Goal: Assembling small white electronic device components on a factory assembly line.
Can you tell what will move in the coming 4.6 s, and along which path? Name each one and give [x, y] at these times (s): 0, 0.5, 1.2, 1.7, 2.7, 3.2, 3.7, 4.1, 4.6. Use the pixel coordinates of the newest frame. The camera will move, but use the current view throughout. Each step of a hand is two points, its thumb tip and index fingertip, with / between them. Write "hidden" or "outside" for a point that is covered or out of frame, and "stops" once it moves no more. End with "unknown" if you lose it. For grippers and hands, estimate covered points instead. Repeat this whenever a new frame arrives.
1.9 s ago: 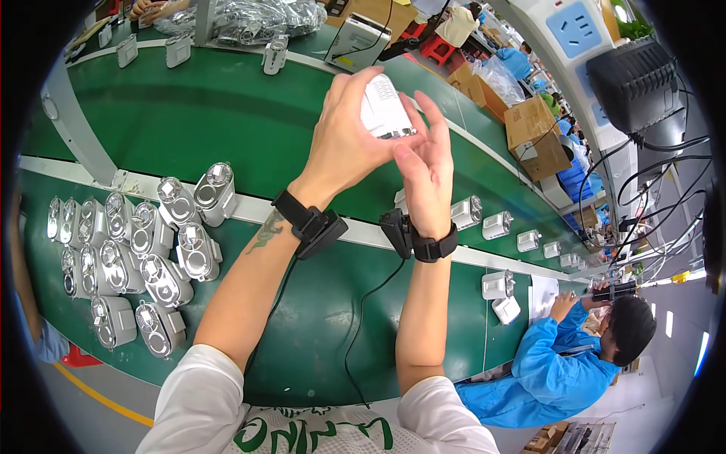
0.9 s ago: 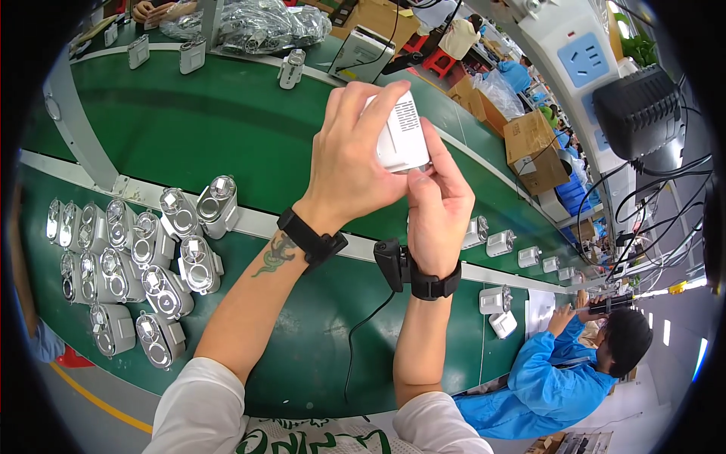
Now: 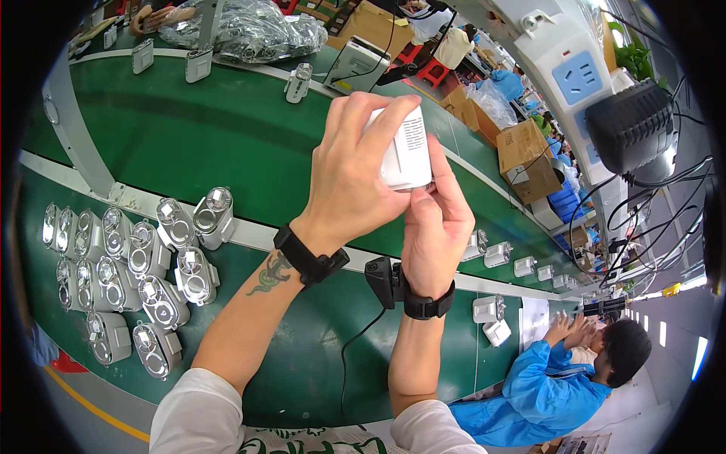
white device with chrome top: [404, 149] [386, 186] [392, 205] [396, 217] stops
white device with chrome top: [297, 83] [297, 83] [311, 87] [310, 99] [403, 153] [415, 172] [413, 156] [420, 142] [398, 141]
left hand: [405, 173]/[417, 101] [412, 185]/[394, 178] [292, 115]/[281, 115] [289, 99]/[284, 108] [404, 140]/[363, 89] [411, 160]/[388, 83] unknown
right hand: [414, 189]/[430, 141] [363, 201]/[409, 152] [305, 88]/[333, 57] [304, 111]/[338, 79] [399, 150]/[399, 121] [407, 171]/[419, 125] [411, 177]/[432, 126] [415, 176]/[441, 126] [406, 175]/[443, 144]

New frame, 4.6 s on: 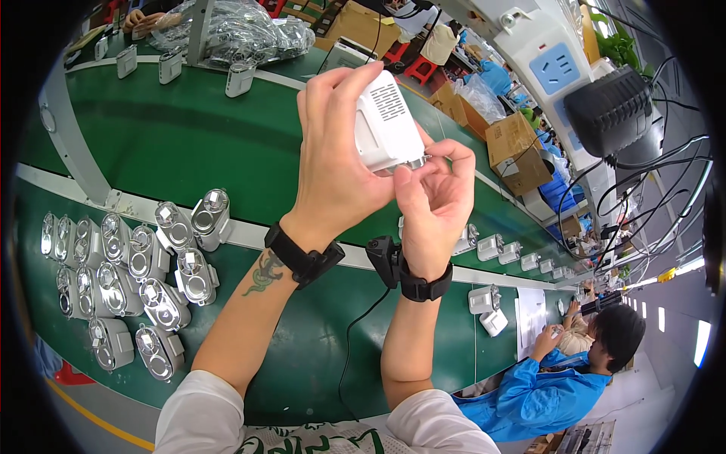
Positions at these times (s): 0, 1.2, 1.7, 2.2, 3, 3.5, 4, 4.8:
white device with chrome top: [388, 125] [383, 138] [395, 141] [442, 179] [462, 177] [461, 171] [451, 171] [442, 177]
left hand: [416, 156]/[383, 65] [405, 161]/[395, 81] [388, 113]/[398, 105] [439, 229]/[449, 113] [462, 234]/[452, 103] [473, 161]/[453, 118] [453, 141]/[439, 111] [449, 141]/[430, 119]
right hand: [397, 169]/[431, 139] [398, 179]/[420, 124] [360, 178]/[426, 111] [418, 230]/[455, 165] [430, 237]/[486, 179] [424, 210]/[470, 179] [408, 188]/[466, 155] [396, 191]/[459, 157]

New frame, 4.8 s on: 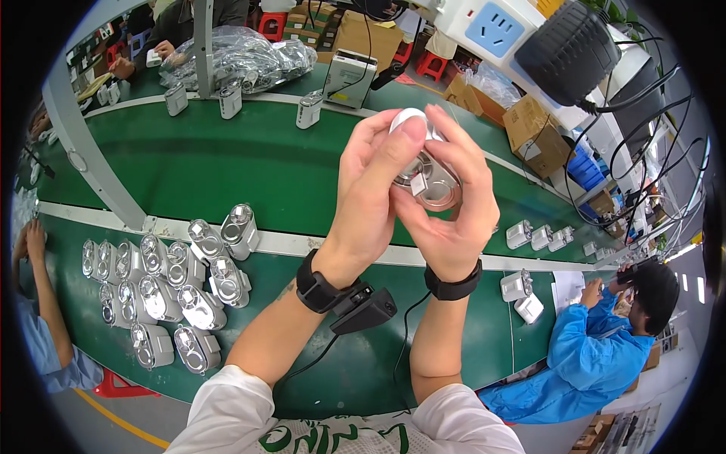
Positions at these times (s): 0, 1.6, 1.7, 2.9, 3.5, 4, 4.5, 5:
white device with chrome top: [424, 161] [396, 115] [396, 115] [423, 144] [405, 139] [408, 138] [412, 145] [416, 145]
left hand: [413, 126]/[409, 111] [448, 148]/[369, 71] [448, 148]/[369, 72] [427, 122]/[414, 102] [436, 140]/[404, 92] [447, 172]/[394, 66] [419, 176]/[422, 82] [419, 170]/[420, 85]
right hand: [389, 183]/[432, 140] [424, 191]/[442, 175] [424, 192]/[439, 177] [386, 191]/[445, 112] [411, 183]/[444, 166] [446, 188]/[472, 130] [431, 203]/[454, 133] [430, 194]/[452, 132]

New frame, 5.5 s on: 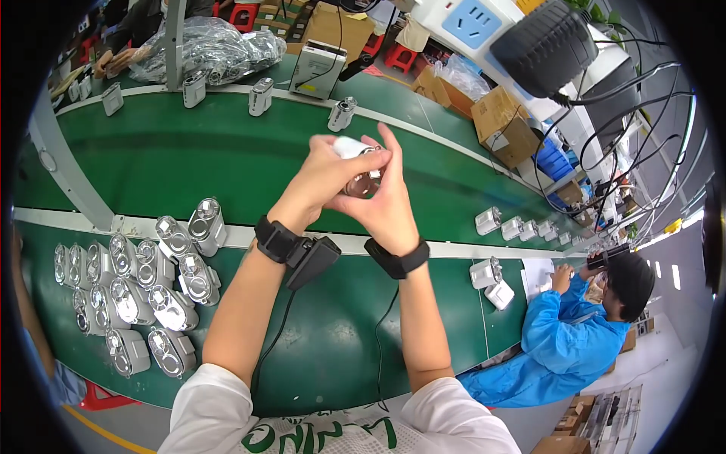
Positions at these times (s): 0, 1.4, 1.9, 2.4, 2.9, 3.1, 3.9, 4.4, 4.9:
white device with chrome top: [358, 166] [454, 204] stops
white device with chrome top: [341, 113] [341, 140] [368, 139] [356, 122] [376, 129] [383, 136] [350, 131] [399, 185] hidden
white device with chrome top: [261, 96] [261, 96] [261, 96] [261, 96] [261, 96] [261, 96] [261, 96] [261, 96] [312, 102]
left hand: [383, 157]/[349, 139] [335, 119]/[314, 122] [393, 121]/[360, 108] [392, 126]/[359, 94] [392, 151]/[377, 71] [393, 158]/[394, 79] [385, 146]/[345, 103] [407, 222]/[382, 190] [436, 226]/[417, 193]
right hand: [346, 177]/[379, 130] [327, 150]/[347, 111] [391, 145]/[397, 130] [371, 166]/[378, 155] [391, 178]/[407, 121] [401, 179]/[413, 123] [359, 174]/[397, 115] [383, 202]/[393, 164] [308, 106]/[340, 85]

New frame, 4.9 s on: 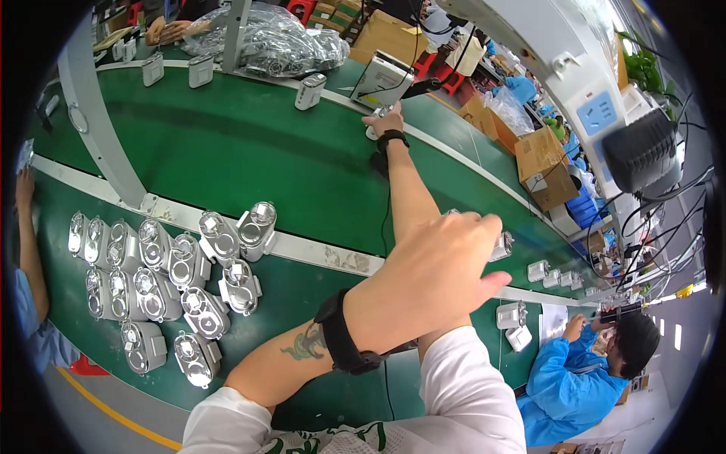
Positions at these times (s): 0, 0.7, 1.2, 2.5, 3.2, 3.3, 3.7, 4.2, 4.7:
white device with chrome top: [379, 120] [502, 223] [557, 251] [485, 192] [450, 252] stops
white device with chrome top: [310, 91] [310, 91] [310, 91] [310, 91] [310, 91] [310, 91] [347, 107] [403, 165] [475, 208]
left hand: [497, 276]/[485, 241] [458, 150]/[430, 140] [473, 187]/[448, 105] [465, 203]/[484, 128] [440, 210]/[413, 185] [445, 202]/[421, 180] [469, 200]/[447, 182] [393, 109]/[361, 115] [464, 143]/[420, 114]
right hand: [361, 118]/[394, 102] [409, 193]/[460, 171] [481, 218]/[505, 176] [476, 218]/[492, 168] [398, 205]/[419, 163] [374, 171]/[404, 126] [340, 107]/[373, 86] [378, 162]/[417, 121] [399, 196]/[453, 169]

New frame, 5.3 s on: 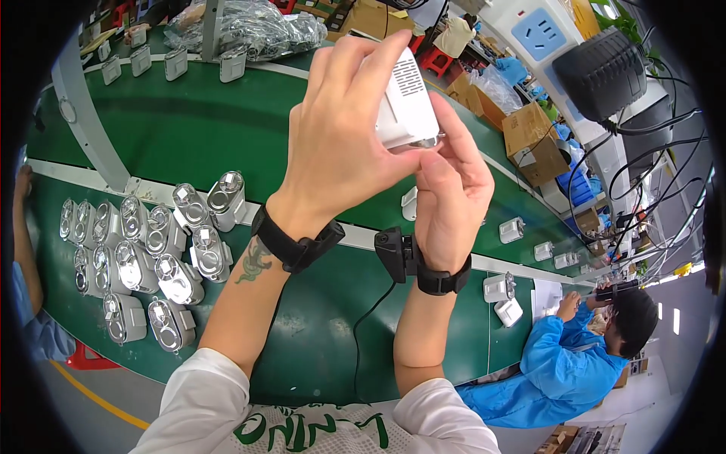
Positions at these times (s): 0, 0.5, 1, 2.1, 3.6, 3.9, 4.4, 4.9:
white device with chrome top: [406, 102] [409, 108] [405, 103] [411, 114] [298, 155] stops
white device with chrome top: [233, 64] [233, 64] [233, 64] [233, 64] [233, 64] [194, 68] [303, 88] [369, 105]
left hand: [415, 136]/[410, 39] [413, 144]/[420, 49] [406, 138]/[419, 51] [394, 131]/[402, 59] [301, 31]/[305, 28] [377, 71]/[365, 63] [304, 45]/[295, 57] [396, 78]/[373, 74]
right hand: [425, 153]/[441, 99] [420, 154]/[441, 102] [419, 150]/[433, 103] [403, 142]/[419, 103] [287, 73]/[328, 52] [268, 72]/[302, 49] [315, 116]/[341, 62] [361, 158]/[405, 89]

